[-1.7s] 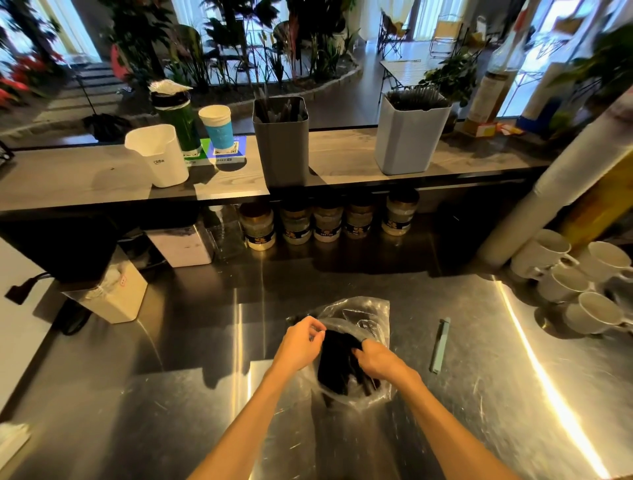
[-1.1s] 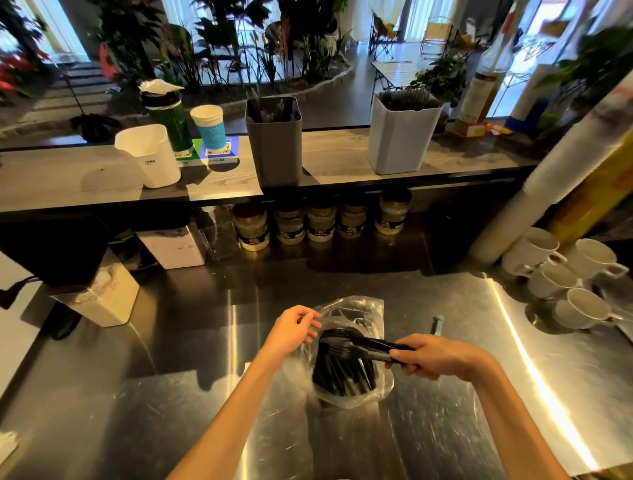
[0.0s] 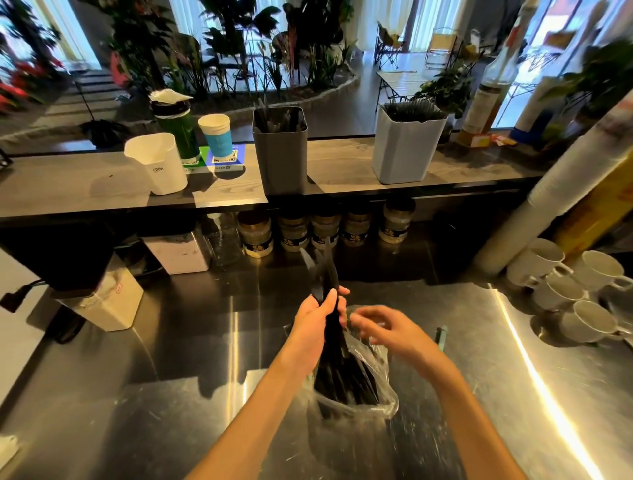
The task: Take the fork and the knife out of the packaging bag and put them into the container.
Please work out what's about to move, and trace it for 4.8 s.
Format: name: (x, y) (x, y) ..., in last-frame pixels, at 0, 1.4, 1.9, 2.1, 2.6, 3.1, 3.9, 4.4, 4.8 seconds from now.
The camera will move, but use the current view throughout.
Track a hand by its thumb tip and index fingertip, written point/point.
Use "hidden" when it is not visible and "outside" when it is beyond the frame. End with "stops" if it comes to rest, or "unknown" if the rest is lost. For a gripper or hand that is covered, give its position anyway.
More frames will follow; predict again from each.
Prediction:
bunch of black plastic cutlery: (328, 302) (313, 284) (303, 287) (304, 285) (296, 278) (289, 272) (276, 259) (267, 249) (246, 218)
few black plastic knives: hidden hidden hidden hidden hidden (334, 218) (307, 253) (310, 223) (303, 168)
left hand: (336, 292)/(349, 295) (330, 295)/(332, 284) (319, 281)/(322, 302) (316, 276)/(329, 294) (303, 267)/(323, 285) (295, 262)/(318, 270) (286, 246)/(300, 259) (280, 246)/(293, 247) (251, 226)/(266, 228)
right hand: (353, 315)/(351, 314) (343, 248)/(336, 247) (325, 241)/(319, 236) (327, 237)/(320, 234) (335, 216)/(327, 215) (362, 188)/(356, 186) (314, 232)/(307, 228) (310, 188)/(301, 186) (303, 140)/(300, 136)

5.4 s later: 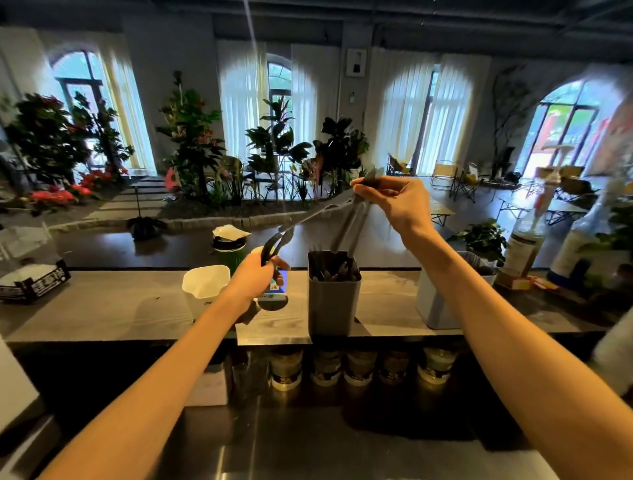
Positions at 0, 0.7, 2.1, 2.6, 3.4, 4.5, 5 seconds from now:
bunch of black plastic cutlery: (269, 252) (285, 231) (310, 233) (354, 239) (499, 222) (488, 259) hidden
few black plastic knives: (348, 223) (356, 241) (336, 269) hidden hidden hidden hidden
left hand: (272, 259)/(284, 263) (288, 237)/(301, 245) (323, 234)/(332, 238) (380, 249)/(384, 259) (485, 232)/(491, 220) (437, 281)/(439, 282) outside
right hand: (358, 190)/(359, 181) (355, 209)/(357, 206) (351, 243)/(356, 231) (379, 210)/(371, 200) (512, 200)/(510, 187) (507, 291)/(480, 301) outside

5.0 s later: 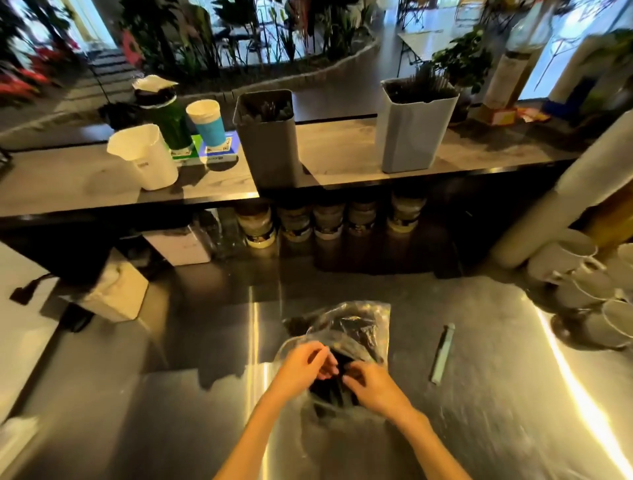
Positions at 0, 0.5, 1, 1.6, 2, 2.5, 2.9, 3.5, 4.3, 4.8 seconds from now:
clear plastic cutlery bag: (344, 351) (339, 367) (336, 373) (333, 397) (333, 397) (333, 397) (333, 397) (333, 397) hidden hidden
bunch of black plastic cutlery: hidden hidden (349, 383) (335, 337) (319, 347) (323, 352) (324, 343) (343, 289) (439, 54) (432, 61)
black plastic knife: hidden hidden hidden (319, 319) (291, 327) (297, 328) (297, 321) (320, 272) (381, 66) (385, 41)
left hand: (326, 352)/(333, 365) (310, 372)/(319, 373) (306, 368)/(318, 381) (331, 342)/(348, 342) (313, 342)/(325, 330) (317, 336)/(325, 325) (313, 324)/(333, 321) (331, 262)/(360, 273) (396, 42)/(407, 61) (398, 15)/(410, 36)
right hand: (344, 382)/(343, 379) (351, 392)/(363, 387) (354, 390)/(354, 411) (345, 357)/(340, 379) (326, 361)/(314, 380) (326, 341)/(325, 332) (328, 307)/(324, 296) (349, 246)/(340, 246) (475, 4)/outside (441, 34)/(443, 19)

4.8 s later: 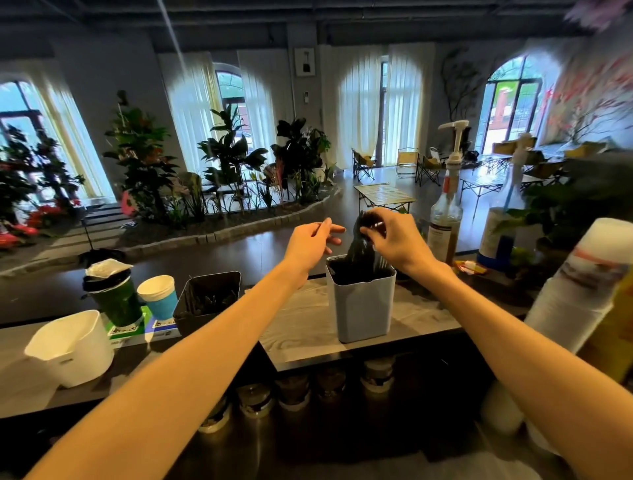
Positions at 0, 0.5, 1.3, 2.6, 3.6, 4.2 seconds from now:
bunch of black plastic cutlery: (363, 249) (354, 270) hidden hidden hidden hidden
black plastic knife: (318, 238) (307, 253) (213, 278) hidden hidden hidden
left hand: (326, 220)/(341, 232) (310, 241)/(327, 247) (190, 276)/(206, 263) outside outside outside
right hand: (366, 231)/(366, 218) (344, 260)/(344, 240) (221, 266)/(214, 257) outside outside outside

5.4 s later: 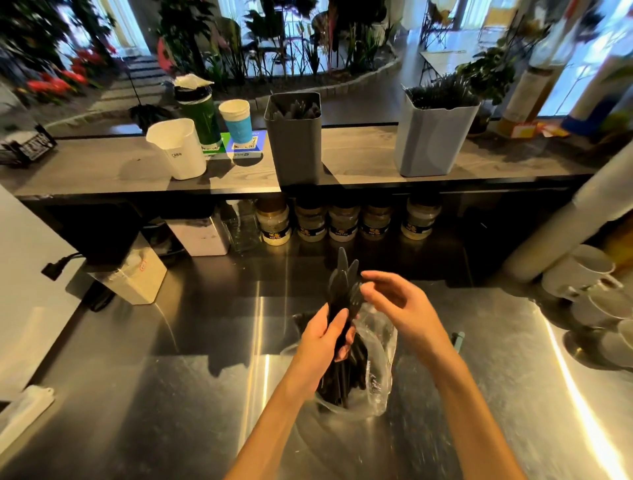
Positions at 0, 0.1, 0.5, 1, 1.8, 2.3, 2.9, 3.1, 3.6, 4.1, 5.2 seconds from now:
bunch of black plastic cutlery: (341, 312) (345, 313) (347, 305) (319, 258) (241, 122) (253, 99) (416, 48) (470, 12) (469, 61) (440, 95) (440, 95)
few black plastic knives: hidden hidden hidden (377, 197) (307, 30) (291, 80) hidden hidden hidden hidden hidden
left hand: (347, 312)/(355, 316) (350, 317)/(358, 321) (351, 312)/(360, 310) (325, 259)/(333, 269) (260, 95)/(267, 124) (274, 77)/(280, 99) (444, 57)/(438, 68) (467, 41)/(460, 39) (424, 81)/(429, 71) (422, 66)/(422, 68) (385, 184)/(393, 206)
right hand: (364, 290)/(362, 276) (354, 285)/(355, 269) (359, 271)/(361, 263) (420, 162)/(424, 155) outside (284, 25)/(284, 25) (437, 11)/outside outside (491, 18)/(488, 14) (454, 68)/(454, 65) (428, 235)/(405, 243)

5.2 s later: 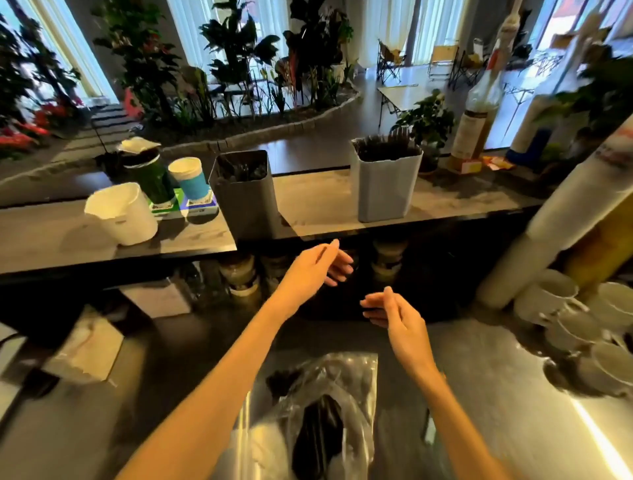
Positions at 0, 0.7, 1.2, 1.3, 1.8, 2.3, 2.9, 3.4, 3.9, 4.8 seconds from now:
clear plastic cutlery bag: (321, 421) (320, 431) (309, 449) (308, 455) outside stops
bunch of black plastic knives: hidden hidden hidden (326, 433) (316, 434) (291, 415) (288, 415) (281, 409) (267, 384) (209, 127)
left hand: (336, 244)/(349, 265) (286, 440)/(295, 442) (282, 419)/(293, 420) (281, 414)/(289, 411) (255, 395)/(278, 406) (295, 408)/(305, 395) (285, 394)/(305, 398) (282, 385)/(275, 433) (294, 380)/(289, 402) (216, 173)/(221, 152)
right hand: (386, 293)/(365, 302) (306, 460)/(340, 434) (332, 424)/(333, 441) (336, 427)/(332, 448) (335, 456)/(338, 477) (305, 440)/(290, 471) (304, 441)/(297, 466) (342, 411)/(302, 421) (308, 356)/(297, 358) (207, 104)/(202, 85)

